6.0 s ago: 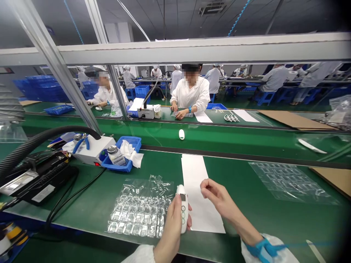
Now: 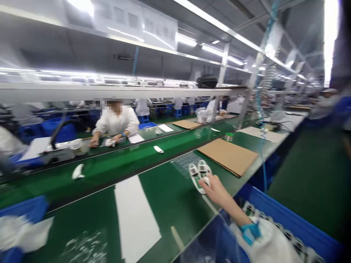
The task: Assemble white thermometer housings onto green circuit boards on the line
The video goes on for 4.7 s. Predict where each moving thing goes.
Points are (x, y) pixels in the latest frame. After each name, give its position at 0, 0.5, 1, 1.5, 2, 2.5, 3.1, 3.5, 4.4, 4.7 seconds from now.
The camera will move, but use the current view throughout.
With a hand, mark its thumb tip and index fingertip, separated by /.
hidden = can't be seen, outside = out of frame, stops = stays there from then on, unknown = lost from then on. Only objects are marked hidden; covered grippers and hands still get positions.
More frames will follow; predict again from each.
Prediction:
white thermometer body with green circuit board: (196, 178) (147, 201) (53, 245) outside outside outside outside outside outside outside
white thermometer front cover: (159, 149) (159, 149) (159, 149) (159, 149) (159, 149) (159, 149) (159, 149) (159, 149) (125, 165) (124, 179)
bunch of white thermometer bodies: (205, 172) (75, 203) (73, 209) stops
right hand: (199, 179)/(204, 186) (56, 218)/(69, 213) (45, 234)/(55, 233) outside outside outside outside (84, 239)/(80, 248) (115, 167)/(118, 165) (104, 176)/(103, 178)

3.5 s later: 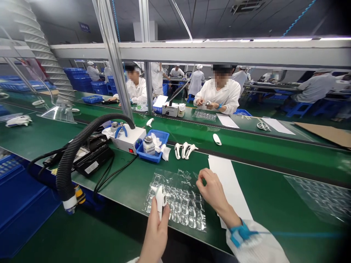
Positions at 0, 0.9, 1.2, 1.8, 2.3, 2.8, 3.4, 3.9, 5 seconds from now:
white thermometer body with green circuit board: (160, 201) (155, 198) (154, 197) (134, 221) (123, 224) (138, 216) (139, 218) (59, 250) (72, 234)
white thermometer front cover: (217, 139) (205, 136) (202, 146) (137, 225) (118, 234) (139, 221) (139, 220) (43, 247) (50, 248)
small clear display lens: hidden hidden hidden hidden (158, 179) (152, 199) (153, 202) (76, 223) (84, 218)
right hand: (201, 179)/(199, 183) (209, 139)/(211, 139) (210, 143)/(208, 144) (161, 175)/(161, 180) (157, 177)/(158, 182) (152, 197)/(157, 204) (152, 204)/(160, 204) (78, 213)/(78, 226) (88, 213)/(85, 226)

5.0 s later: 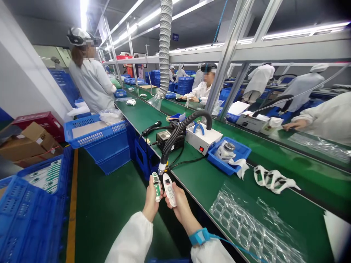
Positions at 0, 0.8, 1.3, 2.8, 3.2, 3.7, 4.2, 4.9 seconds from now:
white thermometer body with green circuit board: (156, 187) (181, 211) (219, 214) outside outside outside outside outside
white thermometer front cover: (169, 190) (209, 222) (224, 218) outside outside outside outside outside
small clear display lens: (167, 182) (201, 210) hidden hidden hidden outside outside hidden
left hand: (154, 176)/(160, 183) (173, 200)/(181, 202) (209, 219)/(207, 216) outside outside outside outside outside
right hand: (171, 180)/(165, 188) (209, 221)/(194, 215) (209, 233)/(201, 213) outside outside outside outside outside

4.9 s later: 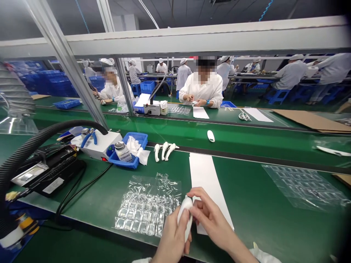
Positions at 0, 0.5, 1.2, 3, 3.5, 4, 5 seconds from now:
white thermometer body with green circuit board: (185, 216) (210, 140) (128, 147) stops
white thermometer front cover: (188, 218) (211, 141) (134, 149) (134, 149) (134, 149) (134, 149) hidden
white thermometer body with green circuit board: (171, 150) (171, 150) (177, 156) hidden (92, 255) (138, 212) (138, 228)
white thermometer front cover: (211, 136) (211, 136) (211, 136) (112, 244) outside (127, 227) (135, 238)
left hand: (188, 209)/(194, 223) (168, 155)/(170, 152) (180, 162)/(177, 152) unknown
right hand: (191, 206)/(188, 203) (216, 144)/(217, 143) (178, 152)/(180, 151) (140, 207)/(134, 214) (150, 201)/(150, 202) (164, 221)/(160, 210) (178, 197)/(177, 201)

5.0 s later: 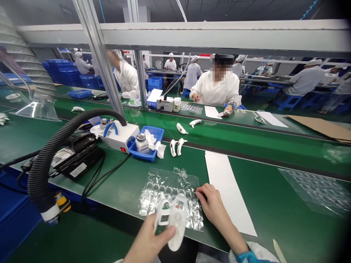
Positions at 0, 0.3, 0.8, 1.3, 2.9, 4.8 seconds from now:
white thermometer body with green circuit board: (162, 216) (169, 210) (170, 215) (167, 217) hidden (141, 229)
white thermometer front cover: (177, 221) (181, 215) (184, 219) (182, 220) outside (144, 235)
small clear display lens: hidden (198, 195) (186, 203) (182, 203) (48, 240) hidden
left hand: (172, 220)/(170, 215) (180, 217)/(177, 211) (183, 222)/(177, 222) (182, 224)/(177, 224) unknown
right hand: (198, 190)/(196, 195) (201, 192)/(201, 199) (190, 199)/(191, 209) (186, 203)/(189, 204) (56, 227)/(51, 248) (143, 250)/(139, 229)

